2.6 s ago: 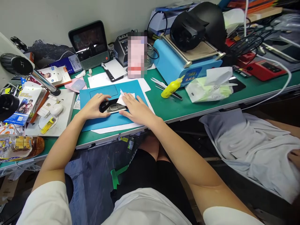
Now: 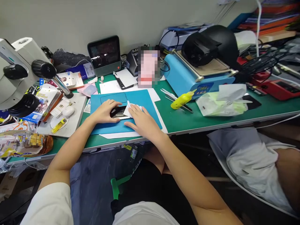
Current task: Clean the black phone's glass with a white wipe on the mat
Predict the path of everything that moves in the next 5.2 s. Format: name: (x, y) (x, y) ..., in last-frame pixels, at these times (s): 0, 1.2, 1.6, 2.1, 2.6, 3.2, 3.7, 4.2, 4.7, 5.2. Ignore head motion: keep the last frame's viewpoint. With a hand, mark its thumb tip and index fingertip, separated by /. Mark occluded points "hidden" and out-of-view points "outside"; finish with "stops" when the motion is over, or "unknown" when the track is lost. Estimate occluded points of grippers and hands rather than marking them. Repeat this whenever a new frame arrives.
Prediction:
white cleaning wipe: (131, 110) (125, 108) (130, 116) (128, 109) (127, 110) (125, 111) (125, 115) (122, 115) (116, 115) (113, 120)
left hand: (119, 120)/(122, 106) (120, 119)/(122, 106) (119, 120)/(122, 106) (121, 120)/(123, 105) (122, 121)/(124, 106) (121, 121)/(125, 111) (120, 111)/(123, 109) (115, 110)/(119, 111) (110, 109)/(114, 109) (111, 108)/(116, 108)
right hand: (123, 122)/(127, 109) (120, 115)/(122, 107) (123, 128)/(126, 114) (121, 120)/(123, 108) (121, 120)/(121, 110) (121, 121)/(119, 112) (121, 128)/(119, 116) (117, 125)/(116, 114) (107, 129)/(110, 114) (107, 130)/(110, 117)

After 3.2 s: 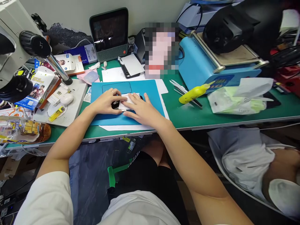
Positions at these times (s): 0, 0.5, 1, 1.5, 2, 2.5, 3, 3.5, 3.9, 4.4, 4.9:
white cleaning wipe: (127, 101) (127, 106) (124, 105) (117, 105) (113, 110) (136, 106) (137, 100) (135, 97) (135, 96) (134, 99) (136, 105)
left hand: (122, 112)/(127, 101) (122, 101)/(125, 99) (116, 99)/(120, 101) (111, 99)/(116, 99) (112, 97)/(118, 97) (122, 111)/(125, 91) (120, 107)/(123, 91) (121, 107)/(122, 90) (120, 108)/(123, 92) (121, 108)/(124, 90) (120, 107)/(123, 86)
right hand: (122, 112)/(121, 102) (122, 119)/(120, 106) (118, 116)/(117, 104) (107, 119)/(110, 104) (107, 121)/(110, 107) (129, 117)/(132, 103) (126, 113)/(134, 97) (125, 109)/(134, 95) (126, 110)/(132, 95) (126, 108)/(132, 95) (127, 115)/(133, 102)

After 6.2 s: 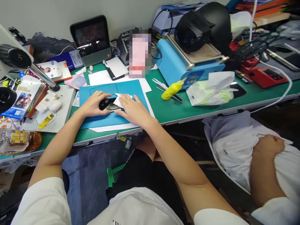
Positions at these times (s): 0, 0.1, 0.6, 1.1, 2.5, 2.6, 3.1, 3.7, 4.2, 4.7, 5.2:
white cleaning wipe: (120, 101) (121, 100) (117, 105) (117, 105) (120, 108) (120, 110) (121, 109) (120, 109) (117, 109) (115, 110) (112, 105)
left hand: (110, 112)/(112, 96) (110, 113)/(112, 97) (112, 115)/(112, 98) (111, 110)/(113, 99) (111, 116)/(113, 98) (112, 115)/(113, 98) (111, 115)/(113, 98) (105, 98)/(111, 96) (105, 98)/(110, 96) stops
right hand: (114, 111)/(118, 98) (115, 113)/(117, 99) (112, 119)/(113, 106) (112, 117)/(113, 103) (114, 120)/(117, 107) (113, 121)/(117, 107) (113, 120)/(118, 107) (112, 121)/(116, 105) (108, 123)/(114, 106) (107, 126)/(114, 107) (102, 121)/(110, 104)

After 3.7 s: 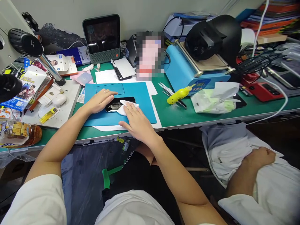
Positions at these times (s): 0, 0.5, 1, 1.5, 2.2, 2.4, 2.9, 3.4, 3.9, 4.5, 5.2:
white cleaning wipe: (126, 108) (122, 108) (121, 109) (117, 104) (110, 109) (107, 103) (109, 103) (108, 101) (106, 101) (108, 104) (107, 108)
left hand: (113, 96)/(117, 95) (112, 95)/(116, 95) (112, 95)/(116, 94) (111, 94)/(113, 94) (102, 85)/(104, 92) (100, 84)/(101, 92) (103, 86)/(103, 93) stops
right hand: (117, 120)/(121, 105) (113, 122)/(119, 106) (111, 124)/(119, 106) (107, 119)/(115, 102) (100, 125)/(107, 107) (98, 119)/(105, 102) (99, 117)/(105, 101) (100, 115)/(107, 99) (99, 113)/(104, 98) (100, 116)/(104, 102) (101, 122)/(104, 108)

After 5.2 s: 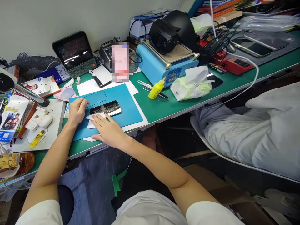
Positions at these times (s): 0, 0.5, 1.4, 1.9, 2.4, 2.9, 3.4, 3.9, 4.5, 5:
white cleaning wipe: (94, 120) (111, 109) (115, 113) (118, 112) (103, 116) (100, 118) (114, 115) (98, 115) (99, 118) (116, 117)
right hand: (91, 135)/(91, 120) (108, 121)/(108, 108) (111, 125)/(111, 109) (113, 126)/(116, 110) (97, 135)/(101, 116) (95, 136)/(98, 117) (108, 128)/(112, 112) (89, 133)/(97, 113) (94, 134)/(97, 116) (110, 130)/(114, 113)

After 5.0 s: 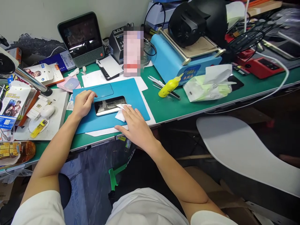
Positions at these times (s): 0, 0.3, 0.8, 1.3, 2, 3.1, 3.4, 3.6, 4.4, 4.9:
white cleaning wipe: (122, 112) (122, 112) (120, 114) (101, 106) (101, 102) (100, 102) (97, 108) (102, 109) (114, 98) (99, 106)
right hand: (115, 126)/(120, 108) (113, 125)/(121, 108) (111, 127)/(120, 109) (88, 125)/(96, 107) (91, 124)/(98, 104) (84, 130)/(94, 103) (86, 136)/(92, 110) (94, 135)/(98, 111) (101, 121)/(110, 99) (88, 133)/(94, 107)

